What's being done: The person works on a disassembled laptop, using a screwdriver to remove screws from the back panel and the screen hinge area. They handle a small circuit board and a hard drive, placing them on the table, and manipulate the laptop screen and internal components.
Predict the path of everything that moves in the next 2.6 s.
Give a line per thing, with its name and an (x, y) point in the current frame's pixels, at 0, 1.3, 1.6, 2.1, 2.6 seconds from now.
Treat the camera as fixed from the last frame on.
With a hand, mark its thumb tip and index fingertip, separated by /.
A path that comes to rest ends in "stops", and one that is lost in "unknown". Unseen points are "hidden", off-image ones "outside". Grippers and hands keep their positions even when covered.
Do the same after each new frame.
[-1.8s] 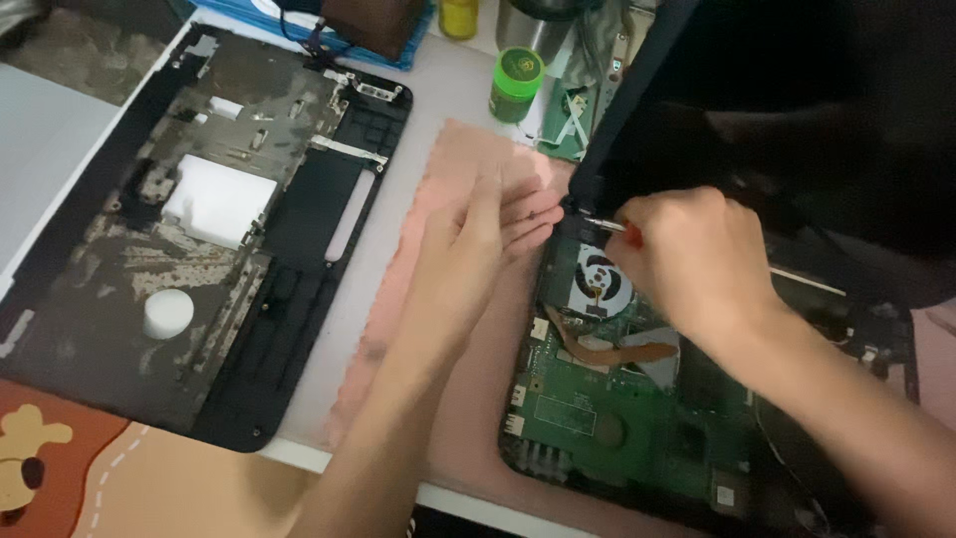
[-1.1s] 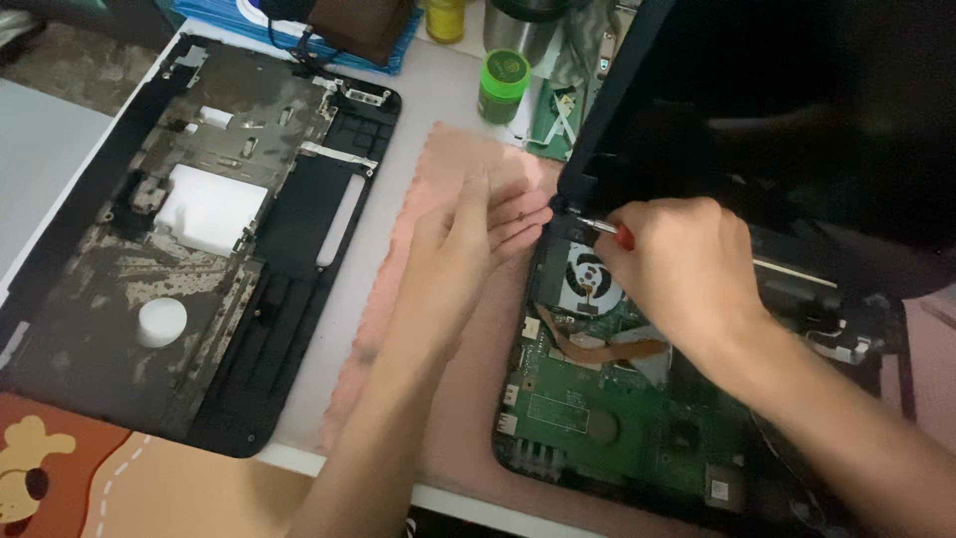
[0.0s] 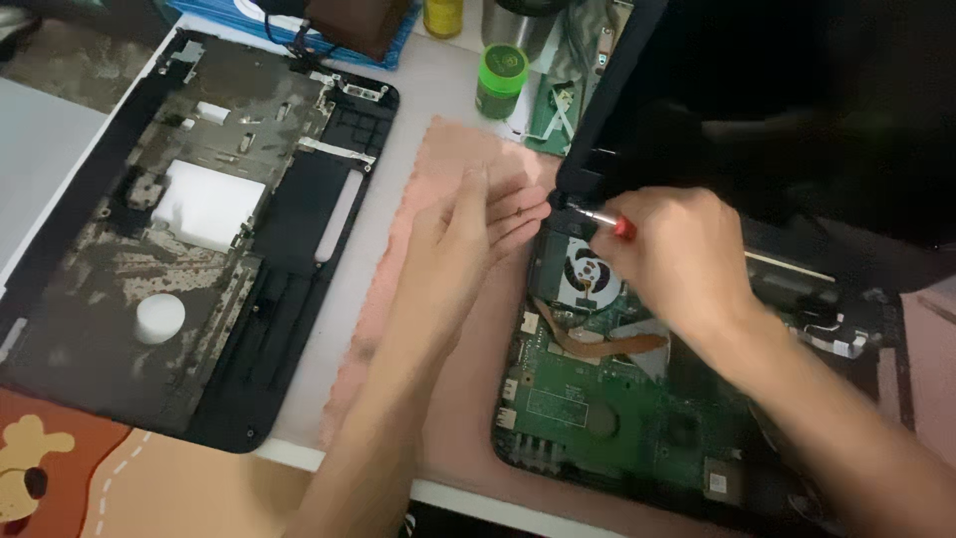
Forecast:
red-handled screwdriver: (620, 226) (621, 229) (621, 227) (640, 229) (670, 302)
left hand: (473, 169)/(527, 178) (479, 172)/(532, 185) (478, 173)/(529, 184) (483, 170)/(541, 185) (549, 263)/(587, 240)
right hand: (624, 231)/(622, 244) (618, 232)/(602, 218) (622, 230)/(626, 237) (613, 221)/(605, 212) (618, 298)/(620, 269)

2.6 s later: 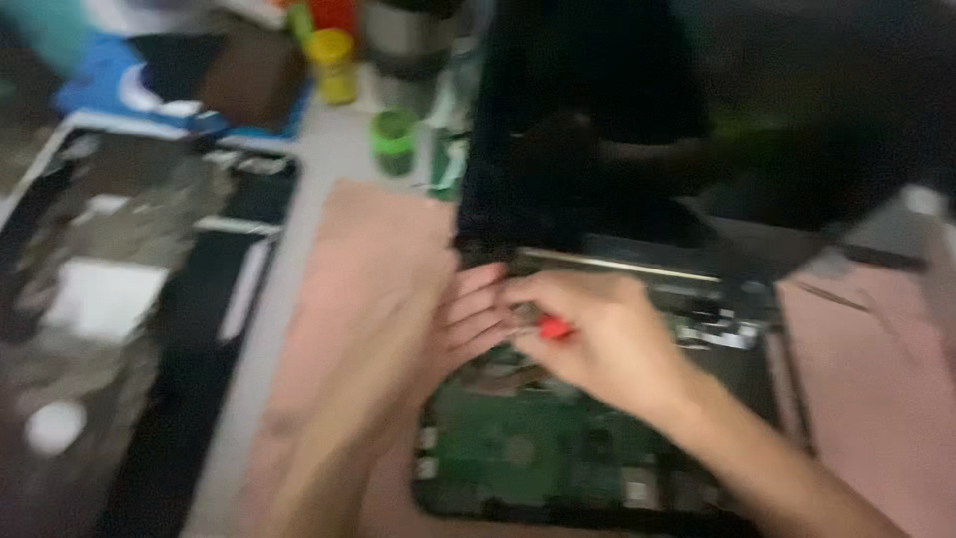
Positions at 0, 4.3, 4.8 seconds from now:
red-handled screwdriver: (551, 327) (720, 196) (726, 193)
right hand: (508, 330)/(503, 304) (704, 194)/(710, 201) (697, 196)/(726, 219)

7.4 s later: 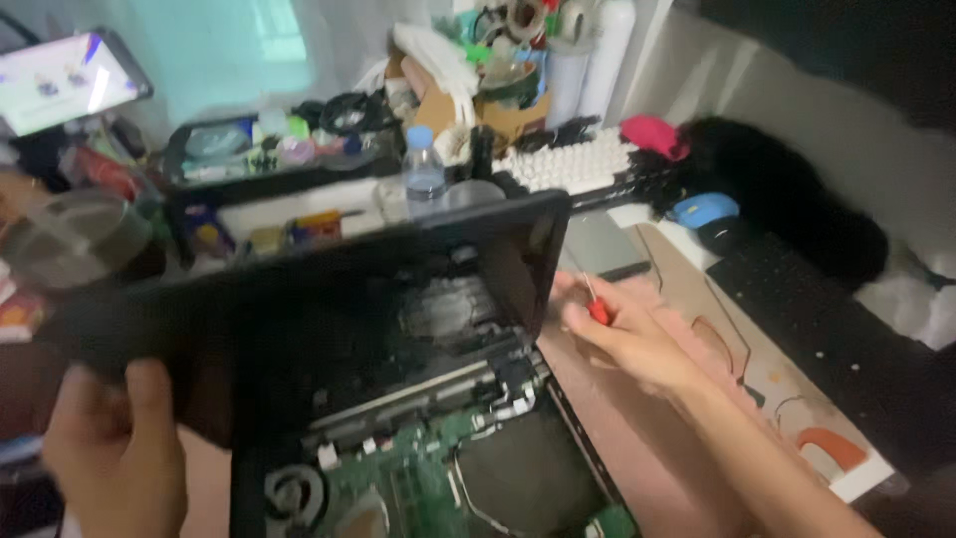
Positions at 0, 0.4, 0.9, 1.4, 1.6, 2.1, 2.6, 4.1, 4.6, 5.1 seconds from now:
red-handled screwdriver: (597, 309) (544, 337) (550, 335) (559, 330) (549, 329) (562, 331) (567, 350) (523, 423) (514, 418) (498, 381)
black Dell laptop screen: (336, 321) (360, 299) (354, 282) (357, 280) (354, 279) (360, 291) (356, 287) (319, 294) (316, 313) (337, 326)
left hand: (142, 362)/(149, 397) (227, 403)/(222, 391) (217, 395)/(217, 371) (213, 391)/(208, 368) (214, 407)/(210, 398) (206, 419)/(211, 401) (156, 417)/(163, 388) (150, 425)/(163, 419) (150, 425)/(161, 423) (162, 427)/(149, 388)
right hand: (563, 302)/(541, 285) (513, 329)/(544, 339) (521, 326)/(530, 305) (529, 316)/(539, 313) (522, 317)/(520, 313) (539, 320)/(542, 337) (538, 341)/(546, 325) (502, 433)/(476, 420) (507, 450)/(492, 422) (486, 396)/(487, 394)

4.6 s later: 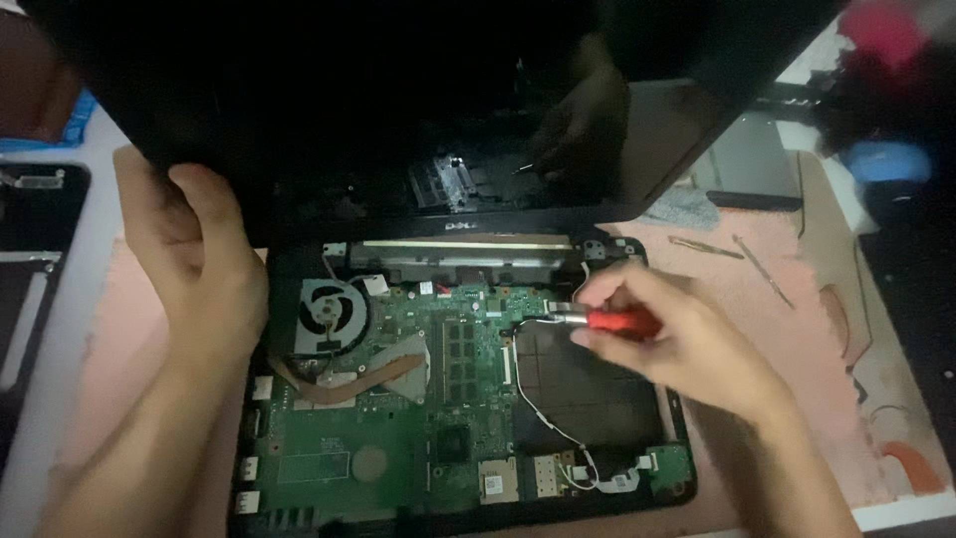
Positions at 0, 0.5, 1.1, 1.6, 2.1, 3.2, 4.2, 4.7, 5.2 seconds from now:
red-handled screwdriver: (609, 320) (618, 272) (620, 291) (637, 277) (662, 283) (654, 276) (675, 260) (613, 320) (624, 330)
black Dell laptop screen: (426, 93) (450, 122) (452, 138) (451, 129) (452, 137) (447, 143) (453, 144) (447, 147) (432, 147)
left hand: (183, 161)/(196, 168) (200, 168)/(186, 109) (208, 168)/(196, 106) (210, 168)/(197, 102) (203, 171)/(176, 105) (208, 171)/(212, 129) (206, 175)/(211, 126) (206, 174)/(193, 110) (197, 175)/(176, 114)
right hand: (586, 350)/(580, 315) (598, 284)/(597, 282) (587, 302)/(593, 295) (618, 294)/(642, 284) (651, 250)/(626, 283) (656, 237)/(645, 256) (676, 234)/(649, 254) (569, 331)/(559, 301) (584, 353)/(584, 352)

